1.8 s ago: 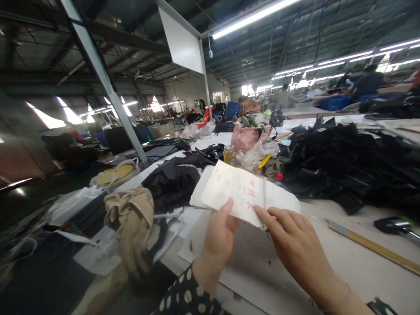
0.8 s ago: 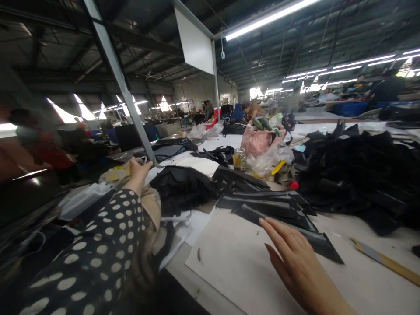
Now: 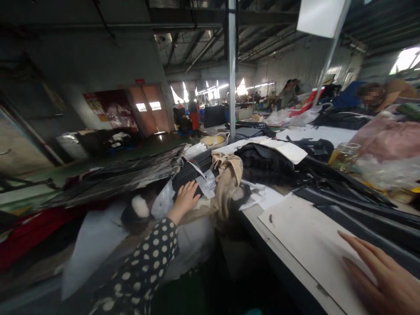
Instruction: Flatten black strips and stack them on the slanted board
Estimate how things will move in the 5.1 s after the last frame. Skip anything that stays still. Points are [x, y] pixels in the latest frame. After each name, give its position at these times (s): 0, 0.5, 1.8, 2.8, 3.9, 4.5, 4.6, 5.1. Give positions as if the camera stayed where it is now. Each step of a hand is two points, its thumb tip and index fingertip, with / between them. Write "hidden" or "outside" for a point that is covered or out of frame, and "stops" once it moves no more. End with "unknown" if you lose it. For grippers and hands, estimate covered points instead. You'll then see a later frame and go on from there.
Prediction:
bunch of black strips: [186, 175] [186, 175] [187, 178] hidden outside outside outside outside
left hand: [199, 192]/[200, 182] [194, 193]/[192, 184] [196, 194]/[193, 188] unknown

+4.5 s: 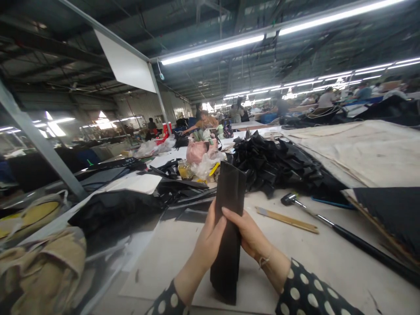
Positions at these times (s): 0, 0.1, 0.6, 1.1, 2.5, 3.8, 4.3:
bunch of black strips: [228, 231] [228, 231] [224, 235] [200, 255] [244, 251] [261, 251] [253, 269]
bunch of black strips: hidden hidden hidden [70, 292] [147, 244] [147, 244] hidden
left hand: [223, 217]/[217, 197] [224, 218]/[218, 198] [207, 217]/[207, 213] [82, 274]/[81, 252] [251, 230]/[255, 233] [220, 205]/[231, 201] [257, 249]/[256, 233]
right hand: [225, 209]/[219, 203] [227, 207]/[220, 203] [239, 199]/[225, 201] [208, 218]/[205, 219] [244, 212]/[236, 204] [241, 239]/[240, 213] [255, 273]/[246, 260]

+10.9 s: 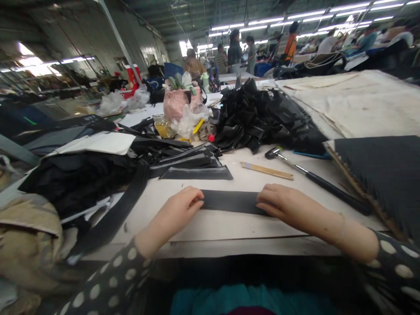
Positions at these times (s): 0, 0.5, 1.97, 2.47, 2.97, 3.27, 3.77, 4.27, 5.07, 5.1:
bunch of black strips: [230, 201] [233, 202] [234, 202] [249, 204] [244, 205] [242, 205] stops
left hand: [201, 203]/[203, 202] [213, 204]/[212, 195] [214, 205]/[212, 209] [204, 201]/[203, 189] [206, 202]/[208, 189] [206, 201]/[207, 189] [208, 201]/[207, 190] [207, 200]/[206, 196] [205, 204]/[202, 204] [205, 204]/[203, 203]
right hand: [261, 205]/[263, 208] [256, 207]/[254, 205] [257, 208]/[251, 197] [291, 206]/[302, 214] unknown

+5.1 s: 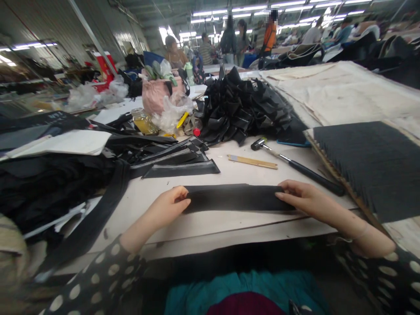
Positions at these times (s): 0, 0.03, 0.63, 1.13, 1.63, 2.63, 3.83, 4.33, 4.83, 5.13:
bunch of black strips: [231, 196] [231, 196] [234, 192] [227, 193] [225, 191] [191, 190] stops
few overlapping black strips: hidden hidden [231, 206] [230, 204] [229, 204] [290, 218] outside outside outside outside
left hand: [191, 201]/[188, 201] [190, 201]/[188, 200] [191, 201]/[190, 192] [193, 200]/[190, 194] [193, 201]/[190, 196] [247, 221]/[241, 192] [410, 220]/[404, 215] [408, 228]/[407, 232] [395, 253]/[411, 245] [304, 239]/[315, 236]
right hand: [276, 196]/[276, 197] [276, 196]/[275, 196] [273, 200]/[272, 193] [273, 199]/[272, 193] [274, 200]/[274, 188] [390, 223]/[364, 215] outside outside outside outside

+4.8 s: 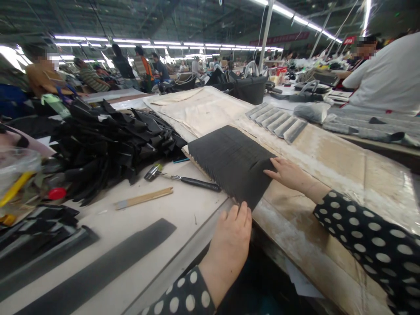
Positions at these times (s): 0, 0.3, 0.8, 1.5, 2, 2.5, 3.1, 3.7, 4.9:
bunch of black strips: [105, 270] [105, 270] [154, 239] [166, 233] [160, 238] [169, 232] [166, 235] [165, 238] [169, 235]
left hand: [243, 229]/[251, 213] [169, 286]/[186, 267] outside outside outside outside outside outside outside
right hand: [265, 171]/[269, 160] [258, 168]/[259, 155] [138, 254]/[142, 249] [135, 260]/[143, 257] [136, 258]/[140, 250] [148, 240]/[165, 238] [153, 237]/[167, 234] [157, 236]/[169, 231] [146, 244]/[156, 237]

